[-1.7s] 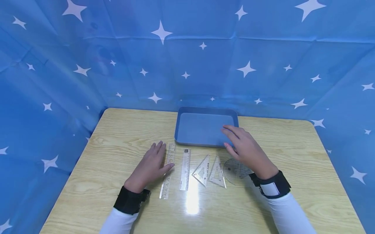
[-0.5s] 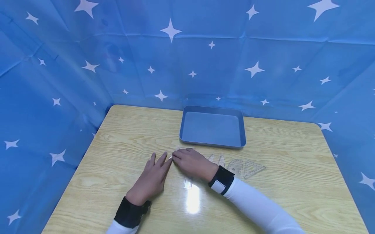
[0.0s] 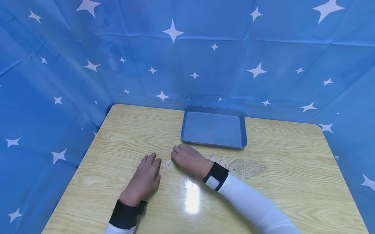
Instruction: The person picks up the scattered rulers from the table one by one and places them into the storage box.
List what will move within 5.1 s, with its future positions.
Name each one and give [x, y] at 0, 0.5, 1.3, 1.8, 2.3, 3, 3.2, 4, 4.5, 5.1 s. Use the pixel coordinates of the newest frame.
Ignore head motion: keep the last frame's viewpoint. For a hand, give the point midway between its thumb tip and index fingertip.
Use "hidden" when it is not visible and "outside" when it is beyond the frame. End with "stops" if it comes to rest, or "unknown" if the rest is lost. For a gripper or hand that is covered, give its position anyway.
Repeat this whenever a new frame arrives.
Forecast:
long clear stencil ruler: [166, 165] [168, 167] [168, 164] [179, 151] [192, 143] [204, 132] [206, 131] [209, 132] stops
short clear ruler with dark logo: [190, 179] [187, 174] [192, 168] stops
left hand: [160, 166] [160, 170] [159, 161] [170, 153] [179, 142] [191, 130] [193, 128] [199, 128] stops
right hand: [176, 155] [177, 154] [177, 153] [188, 145] unknown

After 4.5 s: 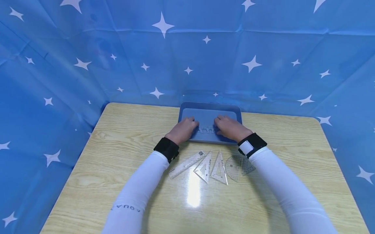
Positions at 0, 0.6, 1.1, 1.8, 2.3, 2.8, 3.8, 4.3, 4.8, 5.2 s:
short clear ruler with dark logo: [187, 164] [187, 164] [187, 164] [187, 164] [187, 165] [188, 164] [190, 159] [197, 148] [203, 141] [206, 136]
left hand: [195, 126] [194, 128] [194, 127] [181, 144] [181, 167] [180, 168] [179, 154] [187, 150] [189, 143] [191, 139]
right hand: [215, 130] [215, 131] [205, 133] [197, 156] [195, 156] [197, 155] [199, 148] [206, 134] [213, 135] [216, 135]

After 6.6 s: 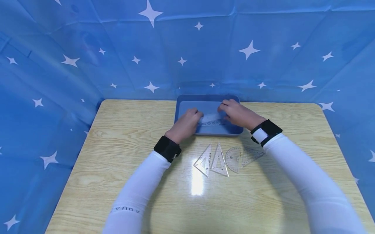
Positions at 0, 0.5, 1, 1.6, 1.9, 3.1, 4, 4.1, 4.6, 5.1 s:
left hand: [199, 118] [202, 123] [204, 127] [204, 126] [204, 123] [197, 151] [195, 163] [195, 163] [194, 160] [191, 158]
right hand: [220, 116] [223, 115] [223, 113] [221, 113] [216, 119] [207, 152] stops

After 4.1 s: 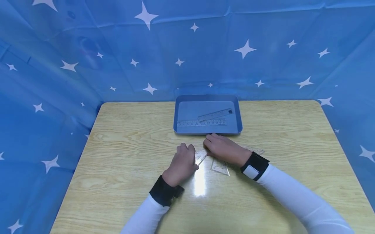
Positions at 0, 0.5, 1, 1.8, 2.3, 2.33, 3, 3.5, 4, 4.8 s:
wide clear 45-degree set square: [199, 157] [198, 156] [197, 156] [198, 156] [197, 156] [197, 156] [196, 155] [196, 146] [196, 127] [196, 113]
left hand: [195, 162] [194, 159] [191, 158] [189, 156] [189, 157] [189, 157] [191, 151] [189, 142] [193, 129] [193, 115]
right hand: [205, 150] [206, 149] [206, 150] [206, 151] [206, 151] [206, 151] [204, 150] [204, 143] [205, 129] [203, 114]

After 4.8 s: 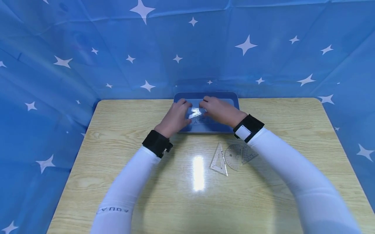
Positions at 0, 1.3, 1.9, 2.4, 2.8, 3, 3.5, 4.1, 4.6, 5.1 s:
narrow clear 30-60 set square: [219, 162] [219, 162] [219, 162] [219, 162] [219, 164] [219, 164] [219, 164] [215, 162] [208, 158] [207, 157]
left hand: [191, 113] [189, 105] [189, 108] [189, 108] [190, 106] [190, 106] [188, 121] [201, 150] [206, 160] [205, 159]
right hand: [201, 112] [200, 104] [203, 135] [215, 152] [215, 152] [214, 152] [215, 153] [215, 154] [211, 153] [212, 152]

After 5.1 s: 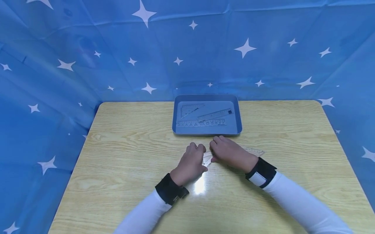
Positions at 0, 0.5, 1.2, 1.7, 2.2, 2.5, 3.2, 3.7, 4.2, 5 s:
narrow clear 30-60 set square: [207, 159] [208, 158] [208, 158] [206, 157] [203, 150] [202, 140] [197, 126] [195, 115] [194, 110] [194, 109]
left hand: [205, 160] [206, 159] [206, 159] [203, 154] [197, 145] [198, 140] [194, 127] [190, 116] [189, 111] [190, 110]
right hand: [212, 154] [215, 154] [214, 153] [211, 154] [209, 145] [206, 138] [201, 126] [200, 119] [206, 127] [234, 145]

